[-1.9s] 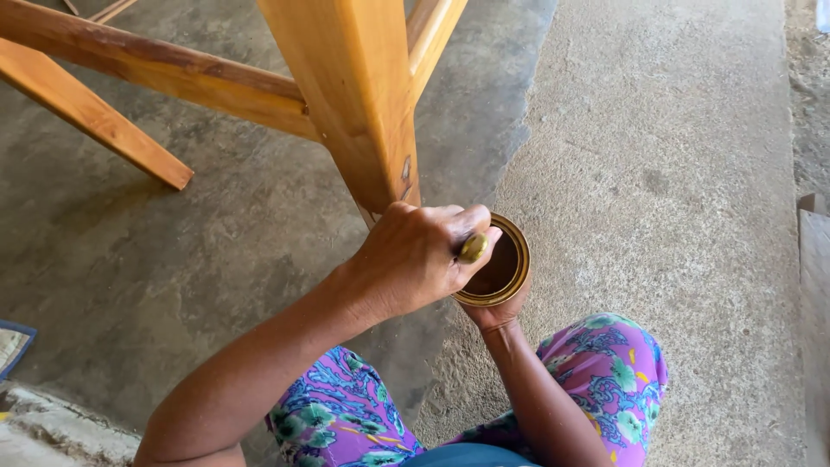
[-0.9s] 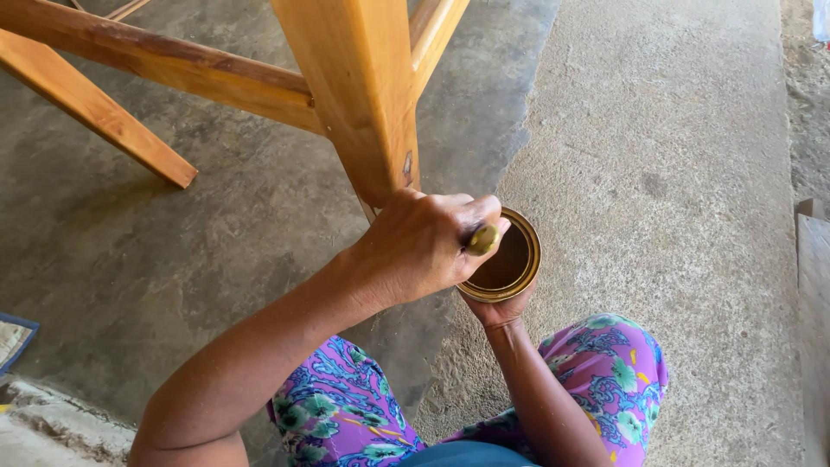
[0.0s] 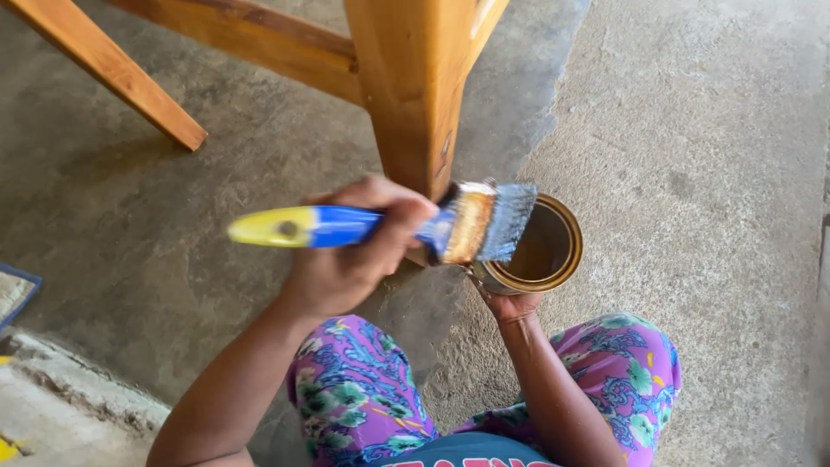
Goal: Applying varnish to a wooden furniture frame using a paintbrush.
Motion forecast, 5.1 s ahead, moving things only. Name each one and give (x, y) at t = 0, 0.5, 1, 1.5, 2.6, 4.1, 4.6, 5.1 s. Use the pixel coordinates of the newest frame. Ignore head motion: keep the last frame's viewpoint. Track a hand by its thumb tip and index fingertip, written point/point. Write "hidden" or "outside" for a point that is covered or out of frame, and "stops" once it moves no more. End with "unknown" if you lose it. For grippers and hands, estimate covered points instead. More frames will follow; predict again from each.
blue and yellow handled paintbrush: (383, 227) (337, 272) (382, 283) (385, 292) (396, 286) (380, 265) (327, 223) (370, 267)
green and yellow varnish can: (529, 246) (618, 222) (641, 216) (657, 229) (664, 229) (707, 204) (715, 210) (713, 215)
left hand: (421, 216)/(421, 224) (307, 291)/(311, 282) (370, 290)/(376, 289) (380, 288)/(385, 292) (391, 283)/(396, 289) (369, 272)/(375, 275) (318, 245)/(315, 234) (361, 264)/(368, 270)
right hand: (548, 239)/(510, 215) (620, 224)/(562, 192) (692, 220)/(619, 190) (711, 231)/(642, 187) (722, 239)/(652, 191) (766, 252)/(678, 189) stops

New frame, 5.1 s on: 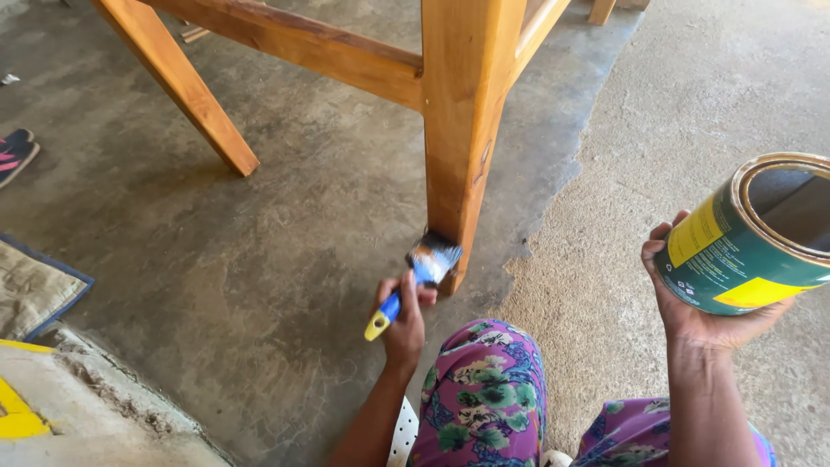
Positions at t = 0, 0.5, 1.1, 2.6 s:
blue and yellow handled paintbrush: (415, 280) (404, 185) (411, 256) (408, 244)
green and yellow varnish can: (750, 239) (750, 233) (749, 213) (660, 237)
left hand: (407, 277)/(412, 284) (384, 210)/(380, 201) (406, 263)/(405, 263) (416, 279)/(403, 268)
right hand: (806, 279)/(712, 221) (808, 278)/(711, 217) (815, 259)/(719, 206) (704, 248)/(657, 215)

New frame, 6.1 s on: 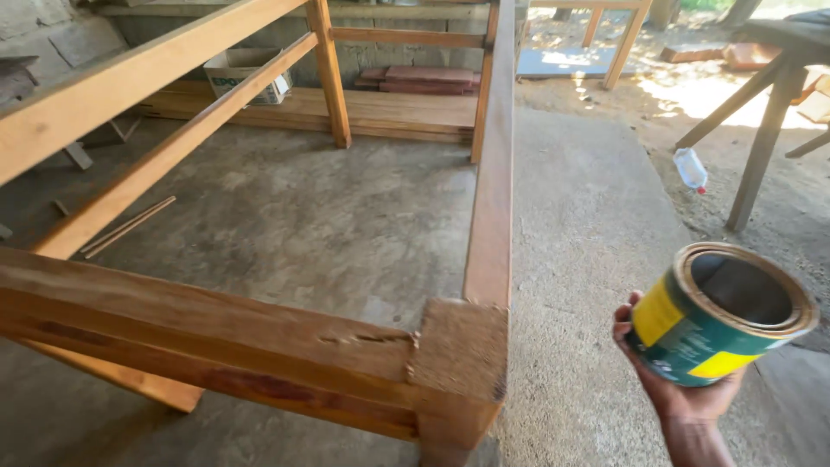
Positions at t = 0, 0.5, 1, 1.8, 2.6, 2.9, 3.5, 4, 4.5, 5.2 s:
green and yellow varnish can: (713, 315) outside outside outside outside outside outside outside outside outside
right hand: (751, 334)/(658, 291) (829, 295)/(778, 279) outside outside outside outside outside outside outside outside

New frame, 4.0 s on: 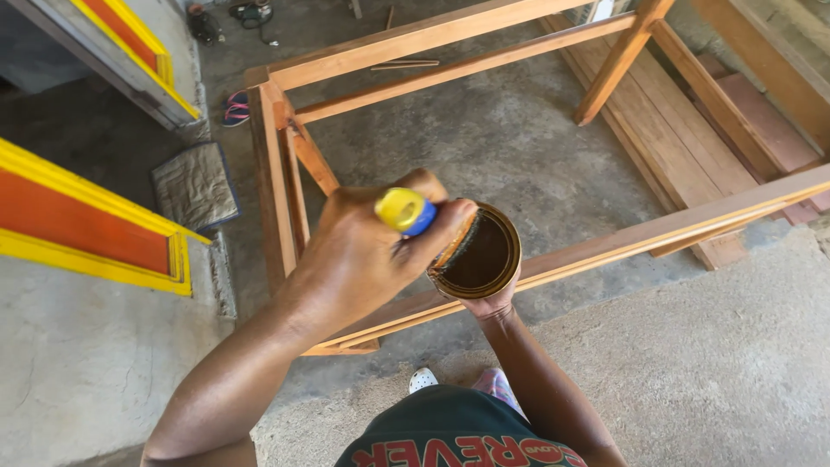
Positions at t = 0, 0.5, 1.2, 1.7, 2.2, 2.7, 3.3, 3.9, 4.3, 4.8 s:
blue and yellow handled paintbrush: (423, 221) (467, 218) (495, 194) (501, 168) (524, 190) (558, 183) (553, 220) (557, 217) (527, 201) (531, 231)
green and yellow varnish can: (477, 253) (472, 262) (488, 243) (503, 218) (511, 229) (532, 227) (531, 241) (532, 237) (520, 231) (514, 215)
left hand: (462, 211)/(439, 218) (490, 215)/(469, 212) (511, 191)/(488, 198) (532, 158)/(498, 170) (548, 188)/(520, 192) (581, 187)/(549, 183) (567, 224)/(554, 208) (585, 215)/(558, 210) (552, 197)/(525, 193) (546, 208)/(531, 210)
right hand: (511, 233)/(470, 215) (503, 227)/(464, 216) (523, 218)/(485, 206) (543, 209)/(485, 194) (539, 200)/(493, 189) (548, 196)/(503, 187) (531, 208)/(497, 204) (552, 207)/(512, 202) (550, 212)/(510, 198) (539, 203)/(509, 193)

